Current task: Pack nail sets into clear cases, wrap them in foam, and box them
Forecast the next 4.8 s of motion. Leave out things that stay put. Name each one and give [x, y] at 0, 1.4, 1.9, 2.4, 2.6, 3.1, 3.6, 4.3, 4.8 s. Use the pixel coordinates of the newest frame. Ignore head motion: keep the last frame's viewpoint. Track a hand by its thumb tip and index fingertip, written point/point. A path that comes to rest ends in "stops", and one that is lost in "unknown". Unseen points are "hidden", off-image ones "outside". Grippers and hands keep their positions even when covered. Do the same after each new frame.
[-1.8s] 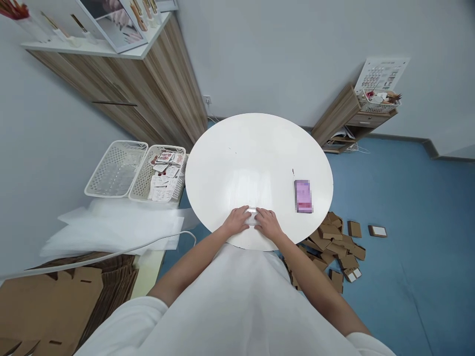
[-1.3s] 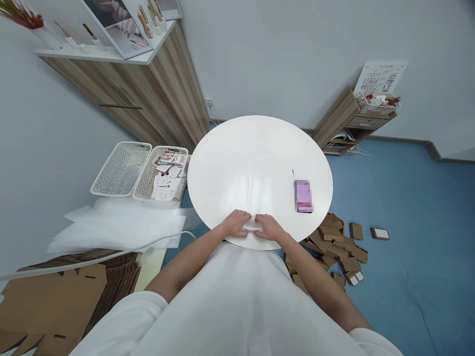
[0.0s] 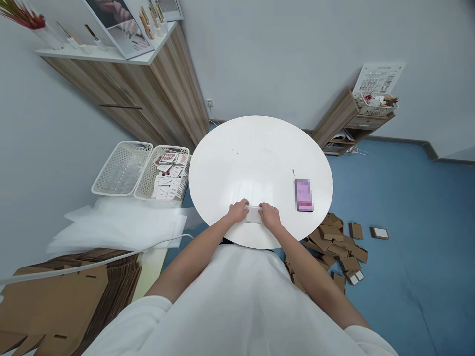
white foam wrap with nail case: [253, 211] [253, 207] [253, 207] [251, 207] [250, 206] [248, 204] stops
left hand: [247, 210]/[248, 206] [250, 225]/[255, 211] [249, 226]/[253, 211] [249, 226]/[254, 211] [249, 226]/[253, 211] [250, 226]/[253, 212] [250, 223]/[259, 212] [235, 213]/[222, 210] [240, 208]/[236, 200]
right hand: [261, 210]/[259, 208] [258, 221]/[256, 207] [264, 221]/[276, 215] [262, 206]/[265, 205] [261, 204]/[263, 205] [258, 212]/[254, 205] [257, 216]/[254, 204] stops

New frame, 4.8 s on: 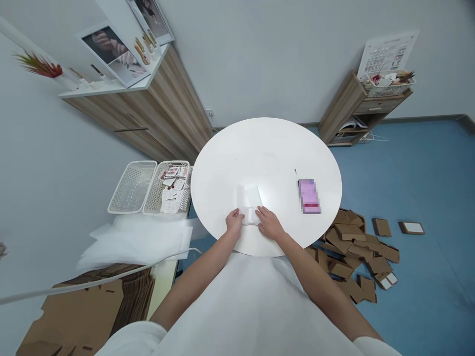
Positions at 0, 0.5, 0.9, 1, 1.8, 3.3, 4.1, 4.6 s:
white foam wrap with nail case: [249, 209] [255, 205] [255, 204] [254, 204] [255, 206] [255, 218] [254, 219] [233, 204]
left hand: [242, 216]/[237, 208] [255, 223]/[257, 212] [257, 232]/[259, 214] [257, 233]/[259, 216] [249, 230]/[256, 217] [249, 219]/[246, 215] [248, 224]/[248, 215] [228, 213]/[225, 202]
right hand: [260, 225]/[254, 212] [259, 224]/[257, 211] [260, 212]/[263, 202] [259, 211]/[263, 201] [263, 229]/[258, 223] [262, 223]/[264, 211] [263, 227]/[265, 221] [236, 215]/[241, 204]

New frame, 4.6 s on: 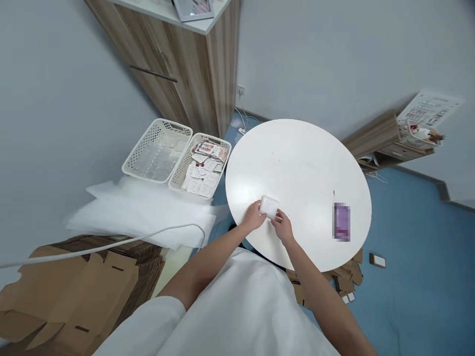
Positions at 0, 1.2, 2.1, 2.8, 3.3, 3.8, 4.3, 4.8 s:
white foam wrap with nail case: [269, 207] [244, 181] stops
brown cardboard mailer box: [70, 295] [70, 295] [70, 295] [70, 295] [73, 303] [74, 302] [61, 310] [55, 309]
left hand: [264, 215]/[261, 202] [240, 193]/[235, 180] [234, 237]/[224, 226] outside outside outside outside outside
right hand: [272, 220]/[276, 209] [249, 195]/[256, 183] [250, 227]/[248, 214] [155, 274]/[142, 260] [125, 269]/[114, 260] [108, 274]/[108, 265] [84, 301]/[67, 289] [77, 294]/[76, 274]

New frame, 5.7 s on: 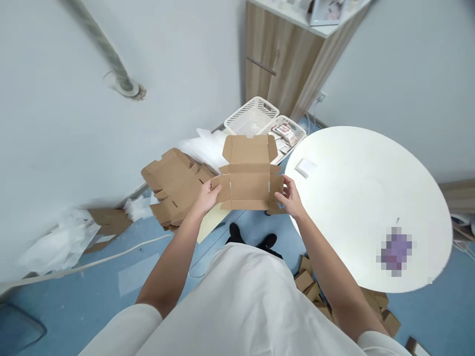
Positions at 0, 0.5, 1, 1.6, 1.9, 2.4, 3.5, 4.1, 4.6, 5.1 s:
brown cardboard mailer box: [249, 176] [336, 214] stops
left hand: [222, 187]/[223, 179] [316, 212]/[316, 200] [325, 208]/[317, 200] [312, 222]/[304, 215] [316, 223]/[310, 220] [316, 222]/[311, 217] [321, 219]/[312, 216] [306, 205]/[306, 197] [319, 210]/[318, 205] [320, 212]/[318, 209]
right hand: [277, 194]/[282, 176] [362, 234]/[363, 223] [359, 240]/[361, 235] [358, 226]/[357, 222] [362, 227]/[358, 219] [369, 233]/[371, 216] [334, 241]/[353, 222] [333, 241]/[351, 221] [330, 240]/[345, 221] [329, 239]/[345, 220]

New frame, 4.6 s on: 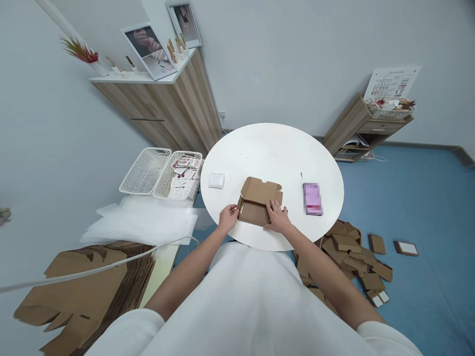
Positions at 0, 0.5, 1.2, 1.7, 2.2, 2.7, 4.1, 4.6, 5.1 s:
brown cardboard mailer box: [258, 203] [258, 201] [255, 205] [255, 204] [255, 203] [258, 202] [257, 200] [264, 200] [267, 194]
left hand: [238, 211]/[237, 207] [241, 212]/[240, 209] [239, 212]/[239, 211] [239, 214]/[240, 210] [251, 230]/[253, 201] [255, 228]/[253, 200] [248, 218]/[240, 201] [246, 215]/[248, 211] [250, 208]/[251, 204]
right hand: [264, 227]/[266, 203] [263, 228]/[265, 203] [262, 235]/[262, 204] [263, 233]/[262, 204] [265, 231]/[261, 202] [281, 217]/[283, 209] [274, 215]/[276, 215] [277, 212]/[281, 213] [282, 210]/[280, 209]

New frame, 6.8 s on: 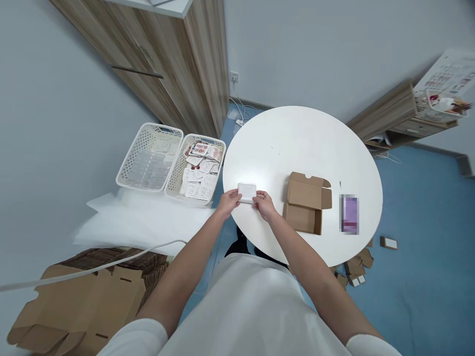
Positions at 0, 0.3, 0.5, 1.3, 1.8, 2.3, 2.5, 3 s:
white foam wrap with nail case: [247, 193] [258, 204] [281, 218] [314, 223] [315, 224] stops
left hand: [242, 195]/[240, 191] [250, 207]/[248, 200] [271, 220]/[268, 211] [301, 227]/[303, 218] [301, 226]/[298, 213] [290, 190]/[285, 188] [291, 192]/[287, 185] [292, 198]/[291, 190]
right hand: [254, 198]/[257, 193] [264, 211]/[267, 205] [290, 222]/[291, 220] [313, 223]/[313, 220] [312, 228]/[308, 220] [339, 203]/[334, 204] [331, 200]/[329, 197] [331, 206]/[330, 197]

